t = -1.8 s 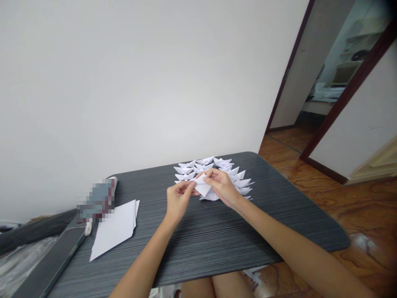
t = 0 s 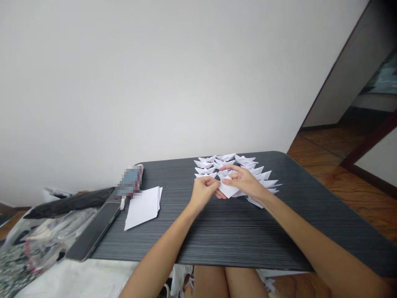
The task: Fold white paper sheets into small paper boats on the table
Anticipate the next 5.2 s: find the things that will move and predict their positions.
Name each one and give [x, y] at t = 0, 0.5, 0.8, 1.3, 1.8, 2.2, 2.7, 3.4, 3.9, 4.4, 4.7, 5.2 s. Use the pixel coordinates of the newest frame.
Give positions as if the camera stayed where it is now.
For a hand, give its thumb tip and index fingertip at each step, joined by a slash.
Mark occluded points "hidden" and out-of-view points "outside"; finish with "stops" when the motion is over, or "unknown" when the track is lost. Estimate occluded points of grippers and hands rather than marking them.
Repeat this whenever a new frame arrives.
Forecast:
partly folded white paper boat: [228, 188] [226, 186] [226, 182] [223, 179] [224, 181] [226, 185] [228, 187] [226, 184] [222, 178] [223, 174] [215, 171] [216, 172]
left hand: [224, 182]/[222, 187] [220, 179]/[223, 173] [218, 185]/[226, 183] [218, 178]/[221, 184] [217, 177]/[222, 178] [220, 182]/[221, 184] [222, 183]/[222, 185] [222, 184]/[223, 186] [219, 179]/[222, 179] [219, 176]/[218, 174] [213, 171]/[213, 171] [217, 177]/[219, 174]
right hand: [223, 182]/[219, 171] [231, 188]/[220, 167] [231, 188]/[221, 169] [227, 180]/[223, 178] [228, 180]/[218, 178] [232, 183]/[223, 184] [234, 187]/[225, 188] [224, 180]/[224, 183] [227, 171]/[222, 174] [225, 175]/[220, 166] [223, 176]/[220, 174] [217, 182]/[217, 178]

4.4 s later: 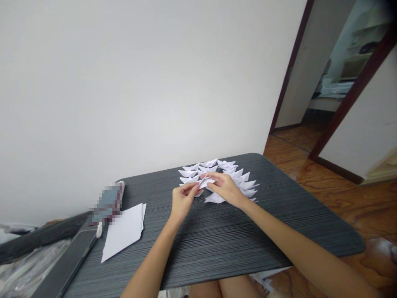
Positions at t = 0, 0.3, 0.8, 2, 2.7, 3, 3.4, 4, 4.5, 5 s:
left hand: [200, 186]/[201, 183] [194, 182]/[196, 181] [199, 187]/[201, 184] [203, 191]/[201, 184] [205, 192]/[206, 185] [205, 193]/[207, 182] [204, 191]/[209, 195] [201, 188]/[204, 193] [202, 189]/[205, 192] [204, 192]/[206, 189]
right hand: [206, 184]/[201, 175] [205, 186]/[202, 184] [199, 192]/[200, 188] [205, 188]/[206, 187] [206, 189]/[206, 190] [204, 192]/[204, 184] [204, 189]/[207, 181] [204, 189]/[207, 190] [204, 190]/[205, 189] [205, 188]/[204, 187]

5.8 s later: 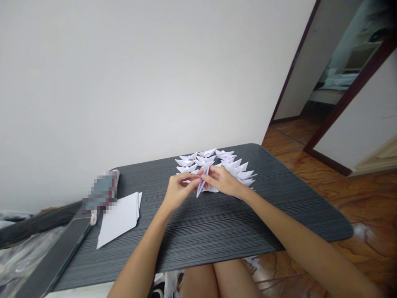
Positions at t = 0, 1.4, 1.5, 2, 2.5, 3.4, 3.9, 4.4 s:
partly folded white paper boat: [203, 179] [200, 177] [201, 177] [201, 176] [197, 176] [198, 182] [198, 179] [196, 188]
left hand: [201, 182]/[203, 179] [197, 181]/[199, 172] [199, 182]/[200, 172] [197, 182]/[199, 171] [195, 179]/[197, 170] [195, 175]/[195, 176] [206, 183]/[204, 190] [192, 174]/[190, 187]
right hand: [201, 177]/[200, 178] [204, 176]/[194, 170] [204, 175]/[194, 170] [201, 177]/[195, 167] [204, 178]/[202, 173] [201, 177]/[202, 180] [201, 175]/[204, 183] [196, 185]/[200, 193]

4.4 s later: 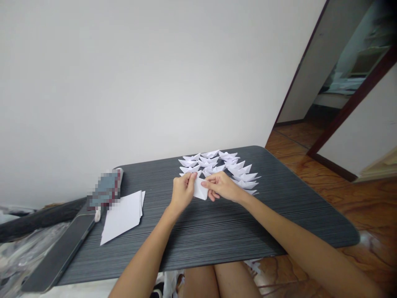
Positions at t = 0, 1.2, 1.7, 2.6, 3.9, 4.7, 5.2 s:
partly folded white paper boat: [200, 188] [205, 175] [202, 174] [205, 173] [205, 174] [203, 173] [207, 174]
left hand: [197, 174]/[194, 187] [208, 188]/[210, 172] [200, 175]/[203, 173] [207, 183]/[207, 174] [207, 182]/[207, 171] [201, 177]/[201, 174] [200, 175]/[198, 173]
right hand: [200, 185]/[204, 193] [208, 170]/[206, 178] [205, 177]/[202, 173] [207, 179]/[203, 170] [207, 183]/[200, 168] [208, 175]/[209, 173] [210, 171]/[217, 174]

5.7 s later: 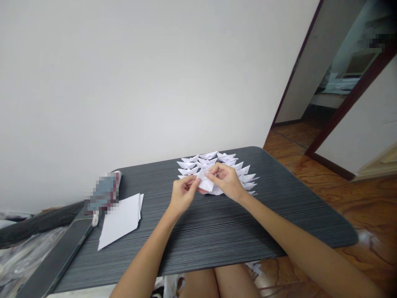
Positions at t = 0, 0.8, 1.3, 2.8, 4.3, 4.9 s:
right hand: [206, 175]/[213, 177] [203, 179]/[204, 177] [207, 173]/[203, 177] [204, 182]/[201, 176] [205, 178]/[204, 183] [201, 181]/[198, 178]

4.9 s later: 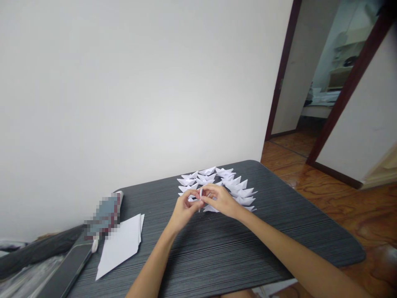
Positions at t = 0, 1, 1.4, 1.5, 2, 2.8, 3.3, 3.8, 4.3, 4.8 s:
partly folded white paper boat: [200, 197] [200, 197] [201, 195] [201, 196] [202, 197] [199, 194] [200, 199] [202, 201] stops
left hand: [204, 202]/[200, 199] [200, 197]/[198, 193] [198, 198]/[199, 196] [198, 198]/[199, 197] [198, 198]/[202, 193] [197, 199]/[199, 189] [197, 200]/[200, 201] [199, 200]/[199, 203] [201, 201]/[201, 195] [200, 198]/[201, 200]

